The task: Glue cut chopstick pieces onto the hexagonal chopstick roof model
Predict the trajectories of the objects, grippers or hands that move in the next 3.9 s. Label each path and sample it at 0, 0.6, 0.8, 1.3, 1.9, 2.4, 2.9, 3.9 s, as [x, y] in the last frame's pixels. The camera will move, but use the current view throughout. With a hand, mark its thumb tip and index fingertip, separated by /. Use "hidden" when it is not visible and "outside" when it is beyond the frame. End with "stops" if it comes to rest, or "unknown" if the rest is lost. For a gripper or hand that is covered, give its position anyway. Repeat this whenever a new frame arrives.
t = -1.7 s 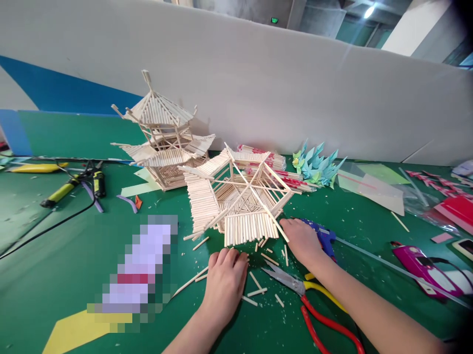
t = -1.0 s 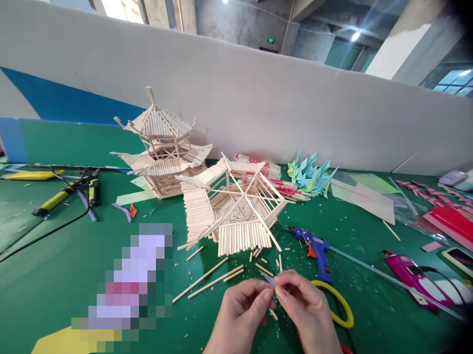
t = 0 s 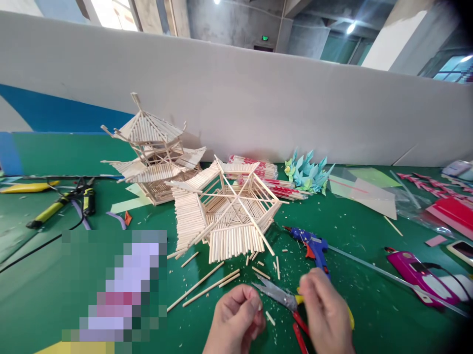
blue hot glue gun: [313, 246] [314, 246] [312, 244] [349, 218] [344, 244] [339, 248] [334, 252] [282, 258]
short cut chopstick piece: [261, 292] [250, 280] [261, 272] [258, 268] [256, 271] [257, 273] [257, 273] hidden
left hand: [258, 293]/[255, 309] [250, 270]/[249, 283] [262, 268]/[261, 280] [260, 271]/[258, 282] [258, 273]/[257, 284] [256, 274]/[255, 285] [257, 270]/[256, 283] [303, 319]/[305, 321]
right hand: [310, 281]/[305, 294] [316, 257]/[324, 254] [318, 259]/[321, 260] [346, 240]/[343, 229] [346, 262]/[327, 240] unknown

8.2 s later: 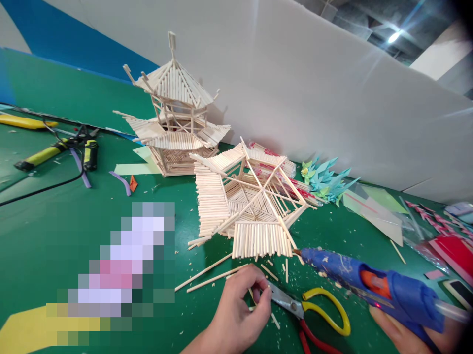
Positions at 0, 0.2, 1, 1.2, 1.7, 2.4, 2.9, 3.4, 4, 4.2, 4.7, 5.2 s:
blue hot glue gun: hidden hidden hidden [339, 248] [323, 245] stops
short cut chopstick piece: hidden hidden [272, 282] [276, 286] [309, 303] [307, 281] [303, 255] [296, 251] stops
left hand: [267, 289]/[268, 299] [267, 289]/[268, 299] [270, 285]/[270, 294] [272, 281]/[271, 293] [298, 291]/[302, 304] [302, 285]/[307, 298] [289, 269]/[292, 264] [287, 258]/[287, 270] [292, 254]/[291, 264] [291, 255]/[289, 264] [294, 250]/[290, 259] [293, 249]/[288, 260]

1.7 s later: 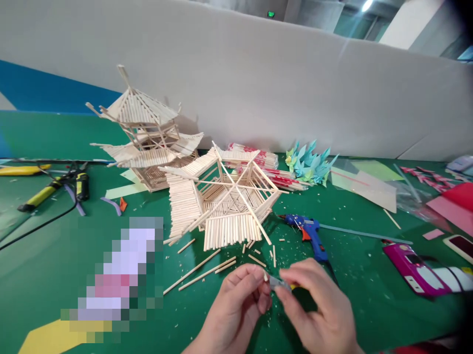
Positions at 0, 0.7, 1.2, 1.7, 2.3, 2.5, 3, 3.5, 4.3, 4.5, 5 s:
short cut chopstick piece: [266, 278] [265, 260] [262, 238] [257, 236] [259, 236] stops
left hand: [262, 271]/[264, 281] [261, 264]/[267, 275] [255, 253]/[260, 249] [253, 244]/[253, 254] [254, 240]/[255, 248] [256, 240]/[256, 249] [259, 235]/[256, 244] [259, 235]/[256, 246] [256, 232]/[254, 238] [257, 232]/[253, 238] [259, 232]/[256, 240]
right hand: [291, 281]/[289, 273] [272, 267]/[270, 268] [267, 247]/[266, 247] [264, 245]/[262, 245] [267, 243]/[276, 234] [267, 245]/[278, 232] [265, 245]/[266, 241] [264, 244]/[263, 248] stops

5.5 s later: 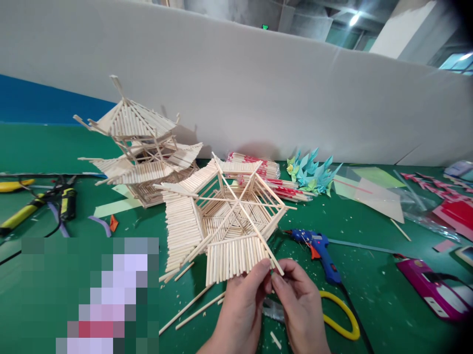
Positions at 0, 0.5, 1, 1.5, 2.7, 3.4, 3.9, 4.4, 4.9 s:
left hand: [268, 261]/[267, 268] [271, 262]/[267, 277] [266, 261]/[267, 275] [268, 262]/[266, 277] [268, 261]/[266, 267] [267, 262]/[266, 273] outside outside outside/[249, 352]
right hand: [274, 274]/[273, 275] [274, 273]/[273, 280] [274, 273]/[272, 278] [273, 273]/[273, 280] [272, 278]/[273, 276] [277, 279]/[276, 277] [348, 307]/[349, 332] [300, 317]/[300, 305] [304, 290]/[299, 281]

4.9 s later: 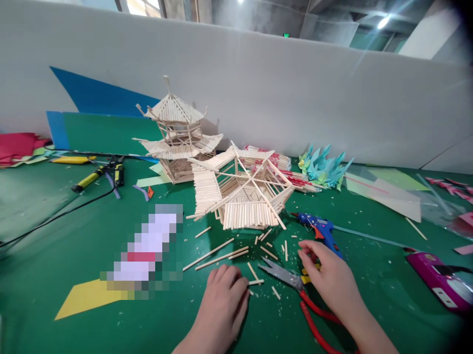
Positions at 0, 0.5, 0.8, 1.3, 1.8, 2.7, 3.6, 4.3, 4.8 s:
short cut chopstick piece: hidden [283, 248] [283, 248] [286, 246] [317, 229] [259, 279] [243, 265] hidden hidden
left hand: [245, 290]/[252, 292] [243, 289]/[249, 296] [244, 287]/[248, 294] [241, 285]/[246, 290] [237, 281]/[242, 282] [257, 281]/[258, 297] [239, 265]/[241, 271] [232, 257]/[235, 253] [223, 245]/[225, 252]
right hand: [303, 254]/[300, 249] [291, 248]/[287, 251] [287, 247]/[287, 253] [291, 246]/[290, 253] [319, 238]/[317, 240] [265, 287]/[265, 295] [300, 256]/[299, 252] [278, 252]/[272, 251] [288, 258]/[282, 250]

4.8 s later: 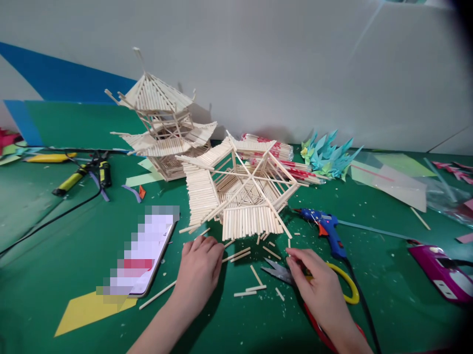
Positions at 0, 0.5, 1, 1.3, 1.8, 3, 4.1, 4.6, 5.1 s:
long wooden chopstick: [232, 257] [232, 257] [242, 250] [230, 262] [275, 313] [284, 272] [281, 271] [287, 279] [289, 277]
left hand: [223, 252]/[226, 257] [237, 256]/[239, 262] [234, 252]/[237, 262] [229, 264]/[229, 274] [286, 291]/[285, 296] [292, 259]/[284, 276] [287, 263]/[278, 278] [294, 265]/[285, 282] [294, 254]/[286, 273]
right hand: [293, 263]/[286, 253] [292, 268]/[286, 260] [291, 270]/[283, 264] [290, 274]/[282, 268] [280, 280]/[269, 285] [291, 230]/[284, 231] [277, 223]/[281, 235] [293, 221]/[278, 232] [295, 224]/[276, 228]

